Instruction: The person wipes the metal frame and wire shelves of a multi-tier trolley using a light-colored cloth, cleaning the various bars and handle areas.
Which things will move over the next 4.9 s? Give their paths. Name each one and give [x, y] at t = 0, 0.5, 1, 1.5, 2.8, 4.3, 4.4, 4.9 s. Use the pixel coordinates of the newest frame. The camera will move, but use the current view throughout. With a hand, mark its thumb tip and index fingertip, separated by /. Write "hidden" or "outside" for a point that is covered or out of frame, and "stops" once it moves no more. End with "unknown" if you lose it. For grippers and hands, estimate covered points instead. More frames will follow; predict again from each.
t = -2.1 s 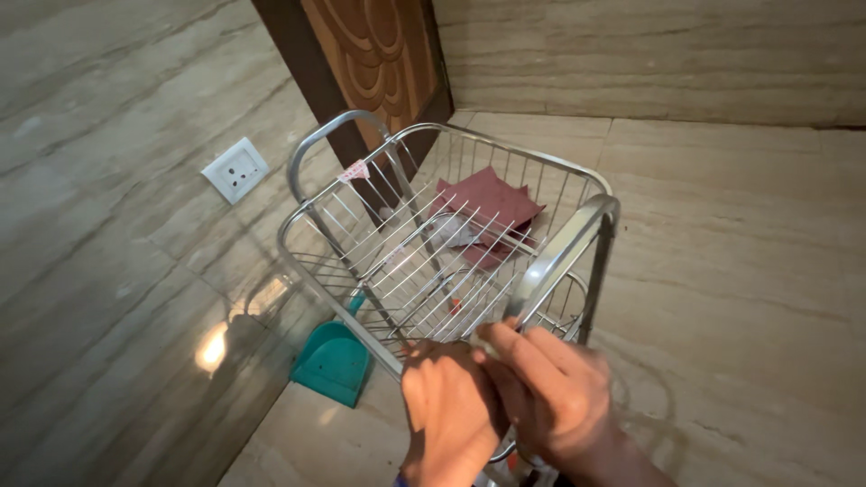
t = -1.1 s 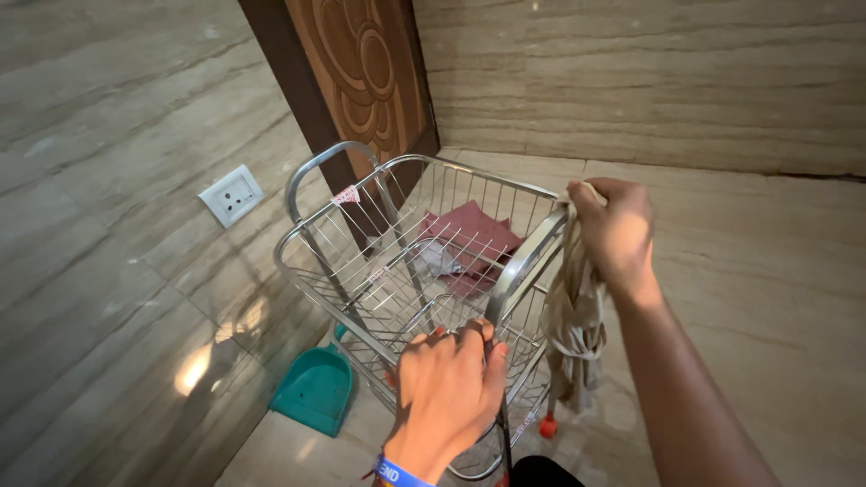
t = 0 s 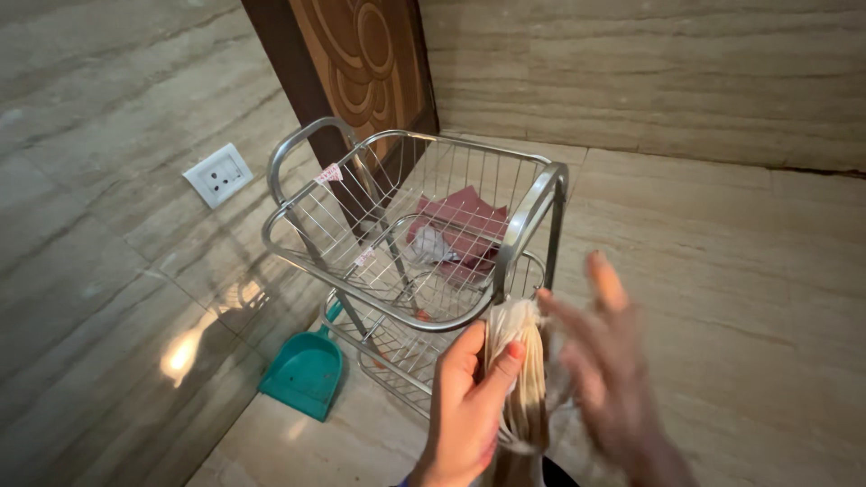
steel wire trolley: [422, 257] [422, 257] [425, 259] [445, 265] [459, 257] [453, 252] [460, 250] [452, 255]
beige cleaning cloth: [520, 379] [558, 344] [535, 270] [603, 305] [582, 305] [444, 355] [447, 347] [587, 312]
left hand: [519, 345]/[529, 340] [441, 328]/[414, 295] [494, 341]/[445, 338] [585, 365]/[538, 322] [437, 334]/[409, 334] [424, 316]/[415, 350] stops
right hand: [553, 343]/[560, 299] [571, 306]/[602, 255] [523, 300]/[514, 259] [598, 263]/[604, 217] [573, 291]/[585, 250] [438, 339]/[447, 302] [446, 343]/[458, 303] [603, 256]/[609, 235]

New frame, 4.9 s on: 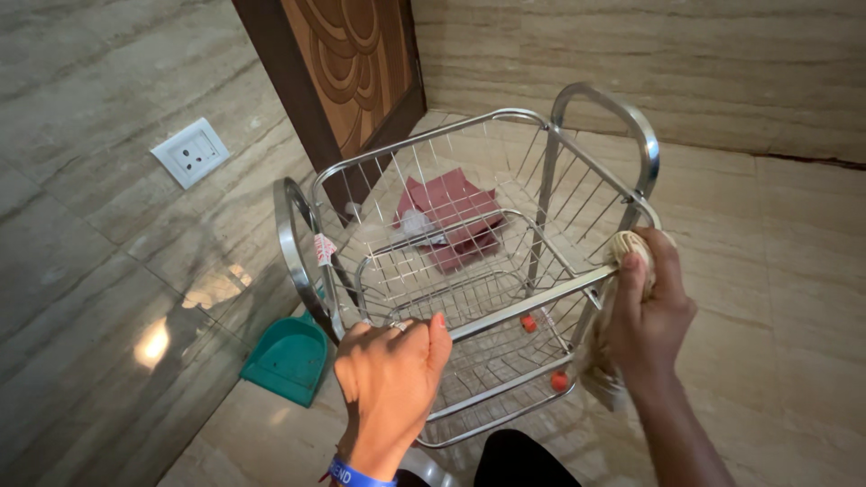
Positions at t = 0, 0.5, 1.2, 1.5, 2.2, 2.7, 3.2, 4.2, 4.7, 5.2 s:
steel wire trolley: [470, 249] [471, 247] [473, 251] [469, 252] [463, 263] [480, 261] [507, 275] [501, 270] [507, 270] [479, 274]
beige cleaning cloth: [612, 311] [460, 355] [567, 303] [459, 354] [605, 338] [432, 393] [557, 406] [553, 409] [499, 391] [584, 372]
left hand: [441, 317]/[423, 350] [441, 314]/[428, 348] [460, 318]/[446, 348] [438, 328]/[433, 343] [355, 350]/[318, 307] [421, 370]/[377, 312] [483, 373]/[467, 331] [476, 366]/[461, 323] [471, 370]/[455, 326] [421, 363]/[416, 331]
right hand: [632, 251]/[638, 229] [458, 337]/[466, 302] [570, 287]/[582, 257] [452, 346]/[464, 305] [618, 281]/[637, 246] [424, 391]/[429, 353] [578, 387]/[594, 341] [552, 383]/[572, 333] [482, 398]/[502, 348] [574, 320]/[577, 281]

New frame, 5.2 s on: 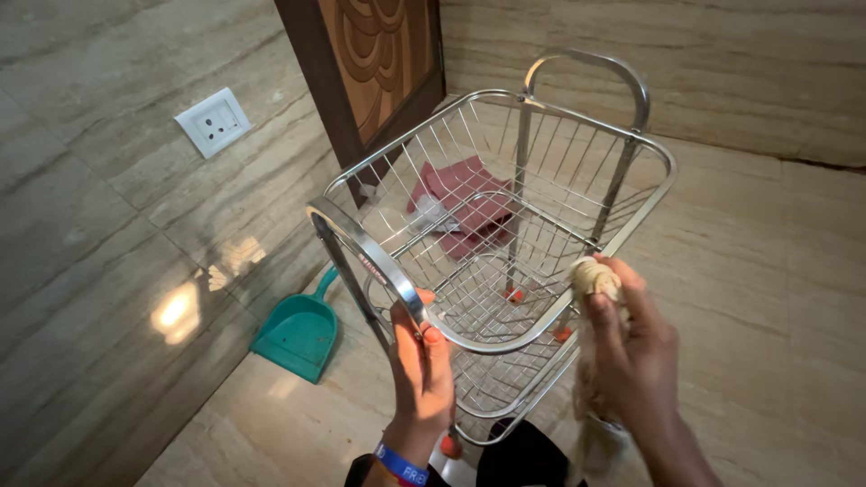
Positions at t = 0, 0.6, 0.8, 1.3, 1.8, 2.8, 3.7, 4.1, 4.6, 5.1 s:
steel wire trolley: [494, 243] [493, 241] [484, 242] [492, 240] [471, 244] [476, 238] [448, 218] [432, 223] [438, 223] [440, 226]
beige cleaning cloth: [593, 345] [591, 360] [619, 325] [549, 362] [622, 248] [533, 370] [548, 319] [516, 363] [518, 349] [520, 344]
left hand: [433, 326]/[429, 296] [450, 330]/[439, 299] [451, 331]/[440, 297] [453, 328]/[439, 295] [448, 338]/[435, 308] [497, 355]/[466, 296] [499, 280]/[462, 236] [518, 343]/[494, 275] [515, 364]/[485, 271] [525, 371]/[484, 268]
right hand: [586, 294]/[591, 256] [609, 265]/[614, 239] [632, 208]/[634, 183] [549, 331]/[552, 293] [627, 179]/[626, 164] [536, 317]/[544, 287] [548, 249]/[548, 225] [538, 270]/[507, 255] [534, 281]/[510, 263] [517, 298]/[506, 277]

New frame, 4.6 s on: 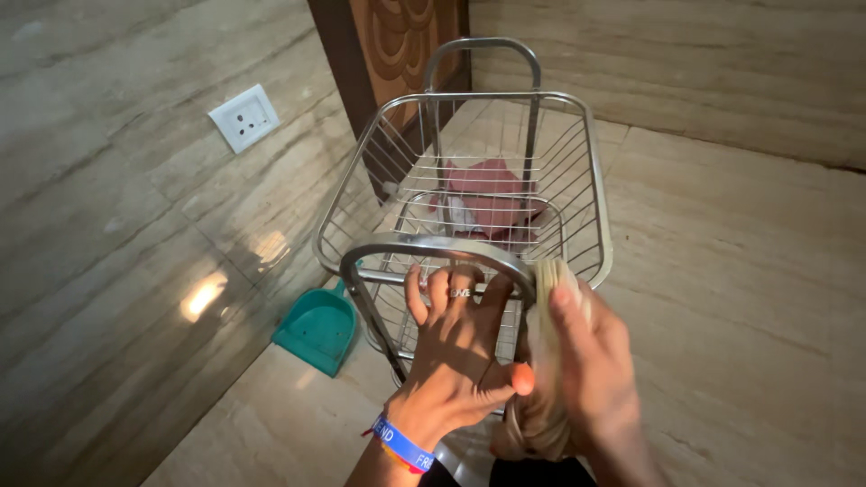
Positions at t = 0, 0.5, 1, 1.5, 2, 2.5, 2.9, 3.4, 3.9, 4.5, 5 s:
steel wire trolley: [467, 227] [469, 231] [476, 228] [506, 222] [533, 230] [535, 224] [526, 232] [536, 223] [534, 229] stops
beige cleaning cloth: [541, 358] [543, 353] [549, 340] [588, 342] [562, 247] [535, 348] [657, 319] [524, 339] [612, 273] [611, 373] [521, 348]
left hand: [542, 378]/[511, 278] [551, 385]/[510, 274] [501, 327]/[472, 276] [425, 245]/[422, 223] [494, 295]/[492, 270] [499, 310]/[498, 285] [511, 304]/[497, 295] [514, 300]/[498, 296] [544, 333]/[514, 313] [508, 326]/[511, 296] [483, 356]/[501, 284]
right hand: [562, 291]/[536, 270] [542, 307]/[532, 284] [536, 306]/[548, 271] [597, 274]/[605, 250] [539, 255]/[565, 212] [551, 270]/[571, 225] [690, 238]/[678, 231] [518, 330]/[531, 279] [609, 276]/[624, 255] [638, 255]/[644, 240] [517, 320]/[532, 280]

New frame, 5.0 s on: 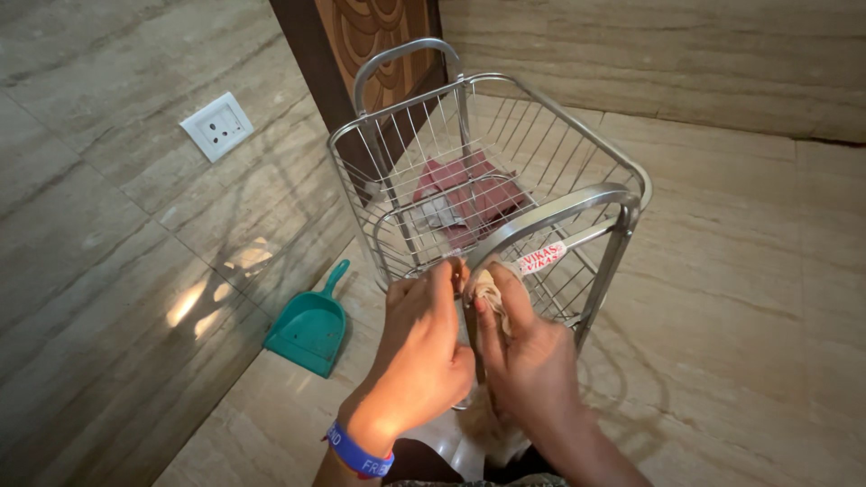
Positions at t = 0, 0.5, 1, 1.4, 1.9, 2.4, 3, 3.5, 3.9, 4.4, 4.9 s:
steel wire trolley: [483, 219] [491, 216] [458, 205] [441, 210] [425, 208] [430, 217] [448, 226] [428, 232] [433, 230] [443, 231] [442, 232]
beige cleaning cloth: [487, 331] [584, 303] [561, 313] [557, 289] [545, 355] [552, 279] [561, 361] [443, 350] [557, 333] [446, 334] [536, 283]
left hand: [449, 342]/[460, 271] [422, 285]/[421, 279] [462, 271]/[455, 264] [509, 274]/[496, 270] [498, 284]/[492, 229] [443, 277]/[424, 271] [412, 314]/[385, 291] [407, 324]/[410, 323] [409, 340]/[415, 325] [415, 342]/[414, 317] [408, 331]/[413, 312]
right hand: [481, 304]/[493, 265] [577, 235]/[594, 211] [571, 241]/[579, 206] [547, 252]/[539, 208] [535, 272]/[540, 234] [539, 270]/[542, 236] [550, 247]/[553, 215] [430, 333]/[432, 299] [563, 223]/[564, 203] [439, 336]/[440, 303] [520, 268]/[520, 249]

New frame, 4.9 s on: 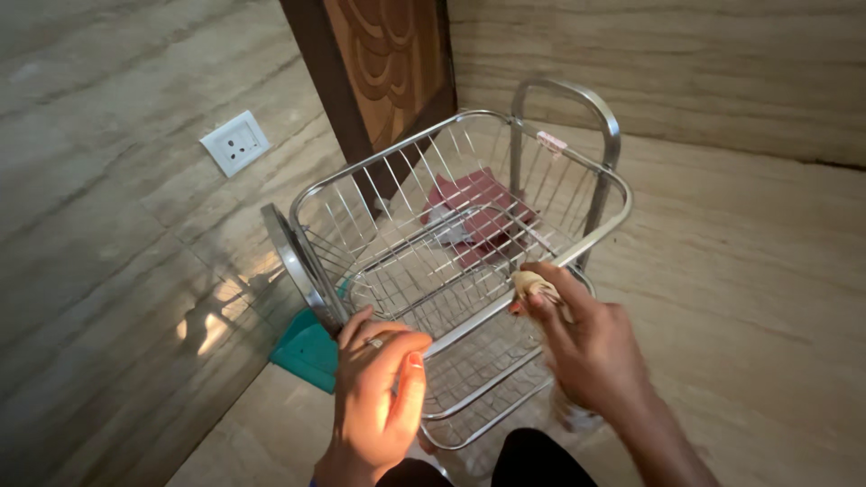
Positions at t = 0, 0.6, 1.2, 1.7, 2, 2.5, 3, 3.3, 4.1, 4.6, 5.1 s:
steel wire trolley: [453, 260] [473, 237] [486, 251] [495, 247] [485, 256] [495, 254] [483, 254] [491, 254] [489, 253] [484, 261] [473, 257]
beige cleaning cloth: [544, 311] [595, 310] [595, 248] [516, 271] [498, 265] [489, 280] [478, 262] [491, 279] [473, 249] [468, 253] [457, 251]
left hand: [418, 356]/[424, 337] [313, 311]/[276, 223] [484, 322]/[461, 273] [458, 312]/[464, 274] [448, 298]/[455, 295] [458, 311]/[463, 309] [463, 321]/[423, 268] [443, 309]/[426, 268] [447, 321]/[428, 268] [442, 329]/[425, 273] [432, 320]/[415, 272]
right hand: [529, 295]/[528, 276] [583, 252]/[577, 220] [511, 196]/[507, 174] [452, 216]/[464, 194] [446, 216]/[443, 192] [420, 236]/[413, 216] [419, 210]/[404, 194] [420, 240]/[413, 226] [404, 195]/[397, 178] [395, 208]/[385, 190] [400, 205]/[389, 189]

